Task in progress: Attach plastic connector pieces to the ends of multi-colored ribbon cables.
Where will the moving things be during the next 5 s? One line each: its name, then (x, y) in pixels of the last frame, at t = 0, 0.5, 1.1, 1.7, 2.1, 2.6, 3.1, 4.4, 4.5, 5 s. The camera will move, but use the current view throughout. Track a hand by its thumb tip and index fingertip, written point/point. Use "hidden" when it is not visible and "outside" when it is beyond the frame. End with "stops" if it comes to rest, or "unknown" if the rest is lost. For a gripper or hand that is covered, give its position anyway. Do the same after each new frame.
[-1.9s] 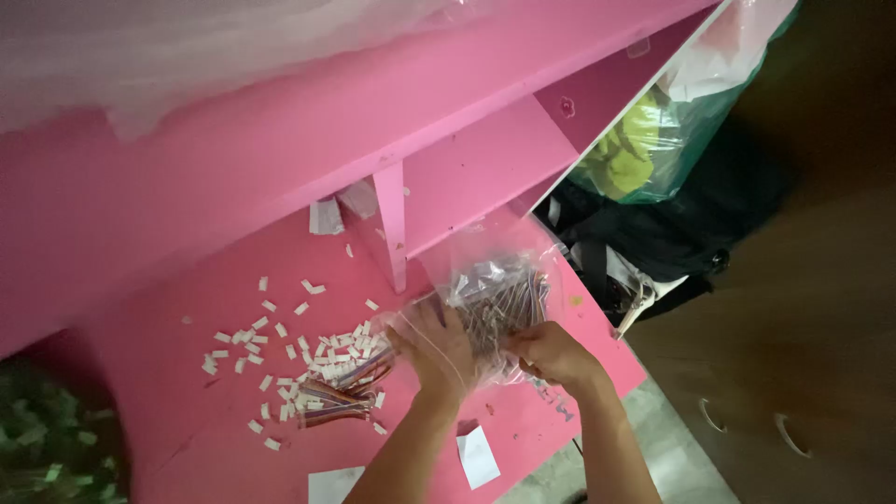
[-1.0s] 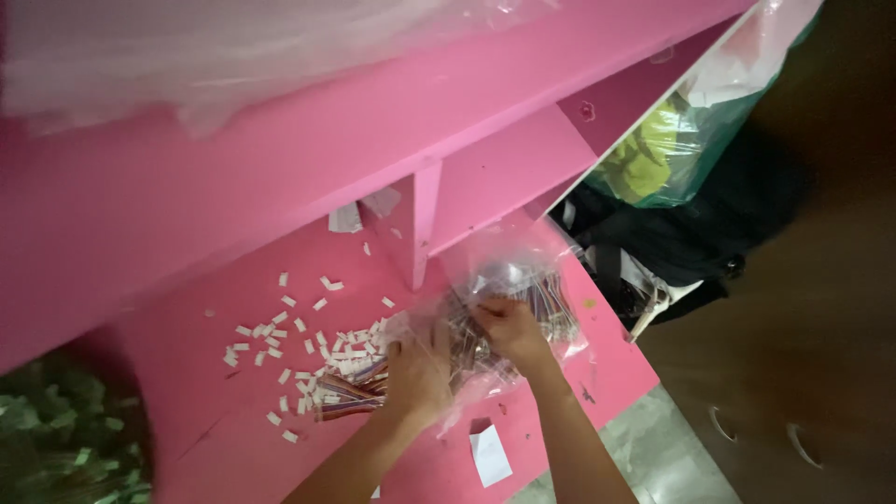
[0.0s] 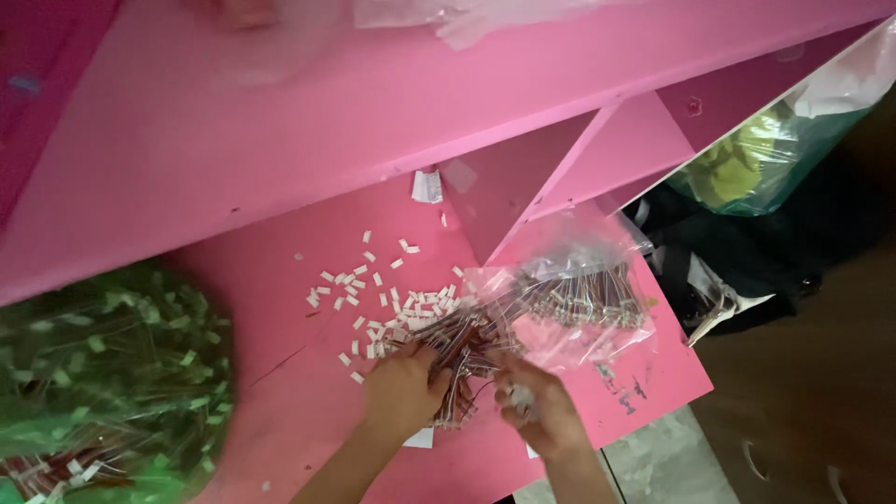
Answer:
bunch of ribbon cables: (462, 353) (443, 355) stops
multi-colored ribbon cable: hidden hidden (379, 440) outside outside outside outside outside outside outside
handful of white plastic connectors: (522, 400) (446, 480) outside (404, 494) (389, 481) outside outside outside outside outside
left hand: (445, 372)/(426, 363) (406, 436)/(423, 420) (374, 468)/(397, 465) (350, 496)/outside (305, 484)/(326, 502) outside outside outside stops
right hand: (513, 359)/(496, 353) (420, 433)/(426, 454) (391, 479)/(388, 489) (371, 457)/(357, 465) (384, 452)/(353, 445) (348, 472)/(341, 481) outside (352, 495)/(337, 491) (353, 493)/(337, 488) (357, 497)/(345, 488)

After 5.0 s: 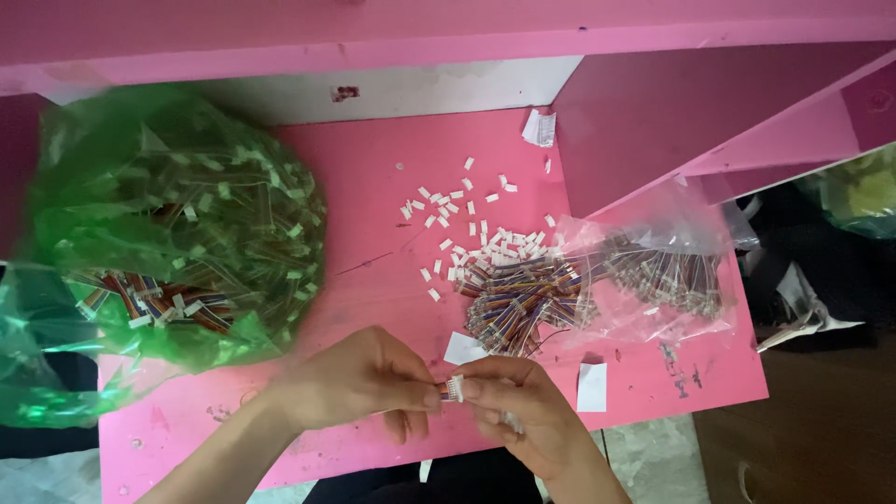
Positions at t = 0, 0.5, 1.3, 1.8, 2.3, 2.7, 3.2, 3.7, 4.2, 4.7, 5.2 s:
multi-colored ribbon cable: (427, 393) (427, 381) (422, 377) (372, 345) stops
multi-colored ribbon cable: hidden hidden hidden hidden (480, 363) (458, 352) (445, 403) (446, 366) (451, 387) (453, 391) (416, 392)
handful of white plastic connectors: (511, 420) (498, 384) (475, 387) (511, 411) (501, 420) (486, 425) (498, 409) (511, 391) (513, 400) (521, 392) (525, 392)
left hand: (433, 399)/(431, 415) (431, 381)/(441, 397) (422, 385)/(416, 396) (515, 348)/(499, 312) (460, 355)/(465, 367) (461, 379)/(471, 378) (469, 368)/(483, 379) (459, 366)/(472, 376) (465, 391)/(470, 407) (463, 399)/(464, 415) (452, 386)/(451, 403)
right hand: (473, 388)/(459, 379) (466, 378)/(459, 371) (441, 383)/(437, 374) (509, 370)/(494, 378) (488, 378)/(480, 385) (464, 394)/(450, 399) (501, 374)/(482, 381) (507, 338)/(471, 340) (487, 366)/(473, 354) (493, 397)/(469, 376) (485, 383)/(468, 368)

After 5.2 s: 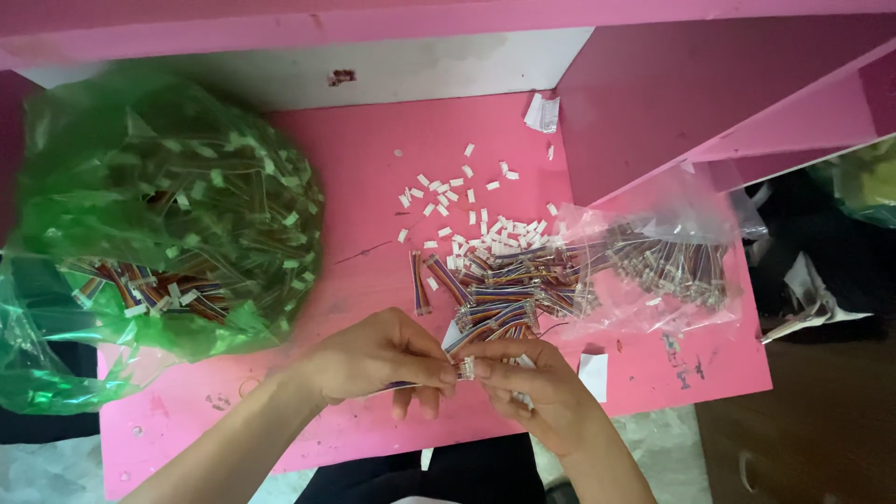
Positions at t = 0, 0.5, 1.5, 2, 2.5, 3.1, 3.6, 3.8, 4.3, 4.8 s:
multi-colored ribbon cable: (413, 382) (405, 379) (438, 358) (436, 353) (433, 356) (432, 360) (377, 326) (344, 337) stops
handful of white plastic connectors: (522, 382) (521, 365) (507, 364) (497, 366) (494, 360) (488, 361) (490, 361) (491, 361) (474, 362) (481, 345)
left hand: (448, 377)/(447, 393) (444, 375)/(445, 392) (449, 372)/(444, 387) (429, 368)/(425, 377) (427, 358)/(430, 370) (426, 364)/(420, 364) (376, 326)/(377, 321) (430, 280)/(407, 283) (427, 266)/(401, 271) (442, 316)/(454, 316)
right hand: (482, 373)/(465, 358) (481, 377)/(467, 358) (467, 370)/(460, 360) (459, 367)/(454, 354) (458, 362)/(447, 353) (449, 371)/(444, 364) (475, 341)/(471, 347) (483, 318)/(463, 327) (457, 325)/(454, 335) (447, 338)/(443, 345)

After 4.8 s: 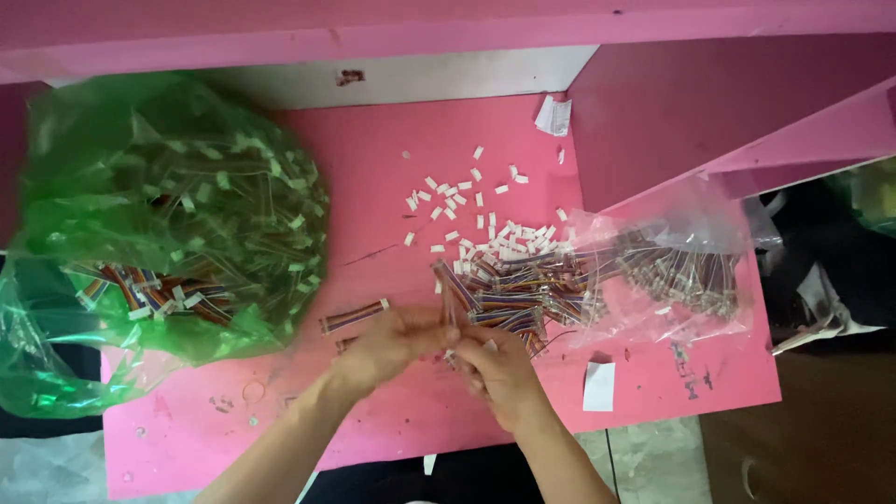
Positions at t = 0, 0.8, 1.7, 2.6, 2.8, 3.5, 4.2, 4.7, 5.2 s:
multi-colored ribbon cable: (449, 311) (440, 389) (452, 353) (416, 376) (413, 373) (412, 371) (414, 361) (421, 361) (448, 333)
handful of white plastic connectors: (489, 349) (513, 340) (500, 363) (527, 356) (529, 357) (531, 360) (532, 357) (532, 348) (506, 333)
left hand: (449, 319)/(462, 319) (470, 362)/(488, 371) (464, 350)/(479, 360) (463, 349)/(463, 362) (458, 352)/(460, 364) (457, 353)/(459, 367) (456, 346)/(454, 362) (458, 350)/(459, 360) (446, 340)/(437, 347)
right hand: (454, 341)/(451, 348) (472, 323)/(458, 330) (480, 328)/(469, 321) (492, 333)/(480, 323) (494, 331)/(483, 321) (493, 336)/(484, 325) (489, 341)/(477, 326) (484, 344)/(475, 332) (469, 333)/(470, 326)

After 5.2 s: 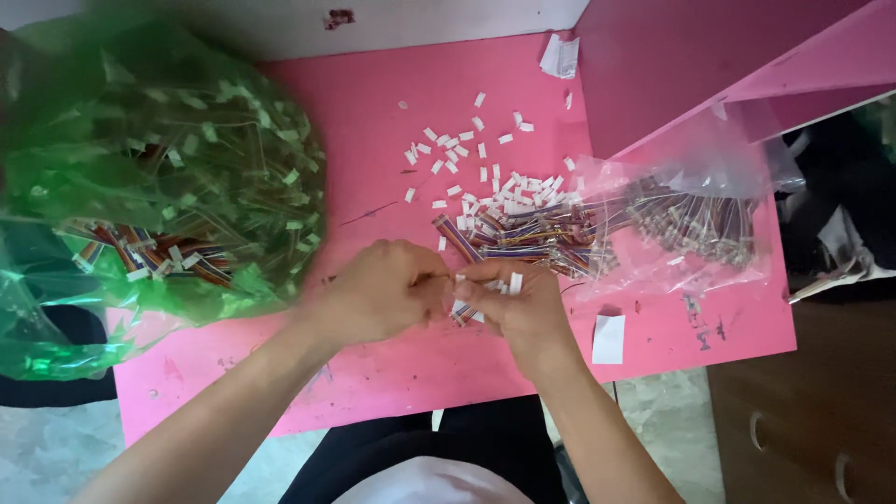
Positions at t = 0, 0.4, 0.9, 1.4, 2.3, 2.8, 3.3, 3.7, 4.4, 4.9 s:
multi-colored ribbon cable: (441, 283) (437, 284) (439, 288) (439, 286) hidden hidden (339, 257) stops
multi-colored ribbon cable: (458, 239) (458, 239) (458, 239) (458, 239) (458, 239) (468, 245) (442, 316) (434, 319) (444, 313) (446, 307)
handful of white plastic connectors: (504, 286) (503, 291) (505, 294) (505, 293) (540, 316) hidden hidden hidden (510, 324) (530, 348)
left hand: (440, 293)/(432, 300) (438, 294)/(440, 305) (443, 285)/(445, 310) (426, 300)/(423, 313) (434, 235)/(445, 222) (458, 267)/(460, 270) (466, 284)/(485, 288) (467, 281)/(480, 293) (464, 321)/(480, 328) (457, 309)/(473, 319)
right hand: (465, 286)/(466, 280) (459, 288)/(457, 282) (464, 292)/(458, 281) (462, 294)/(456, 284) (547, 268)/(514, 283) (468, 289)/(456, 294) (504, 294)/(488, 299) (486, 263)/(475, 276) (501, 283)/(480, 282) (493, 319)/(476, 305)

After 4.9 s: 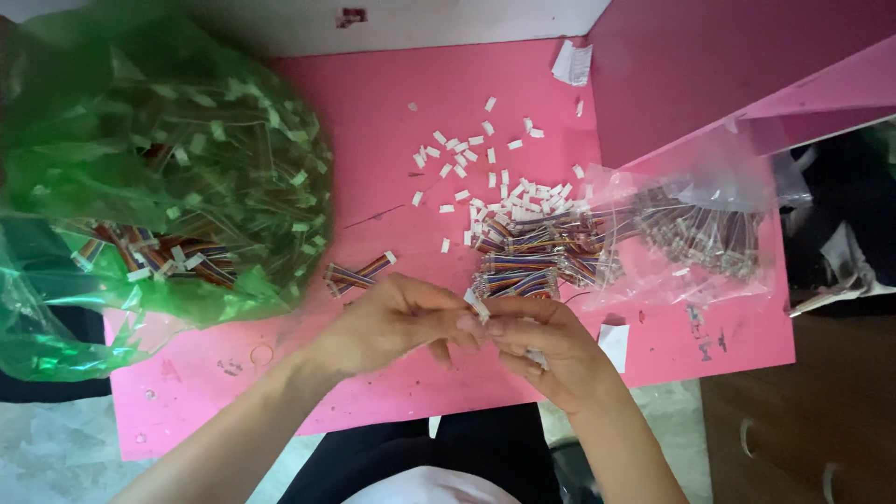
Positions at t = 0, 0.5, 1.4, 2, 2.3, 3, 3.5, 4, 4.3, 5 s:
multi-colored ribbon cable: (455, 319) (464, 333) (421, 337) (426, 338) (431, 337) (451, 334) (458, 313) (461, 315) (454, 310) (467, 312)
handful of white plastic connectors: (535, 357) (527, 358) (537, 338) (535, 330) (529, 322) (534, 325) (525, 315) (525, 324) (512, 323) (512, 318)
left hand: (463, 319)/(478, 328) (478, 337)/(487, 352) (462, 329)/(464, 349) (465, 332)/(459, 353) (462, 329)/(458, 349) (466, 337)/(467, 350) (468, 325)/(455, 341) (462, 321)/(455, 331) (459, 323)/(443, 334) (454, 307)/(448, 315)
right hand: (498, 327)/(480, 312) (500, 319)/(485, 313) (498, 326)/(487, 313) (499, 328)/(489, 314) (493, 331)/(485, 317) (497, 336)/(485, 319) (486, 325)/(480, 314) (490, 325)/(485, 307) (476, 328)/(475, 313) (474, 318)/(473, 304)

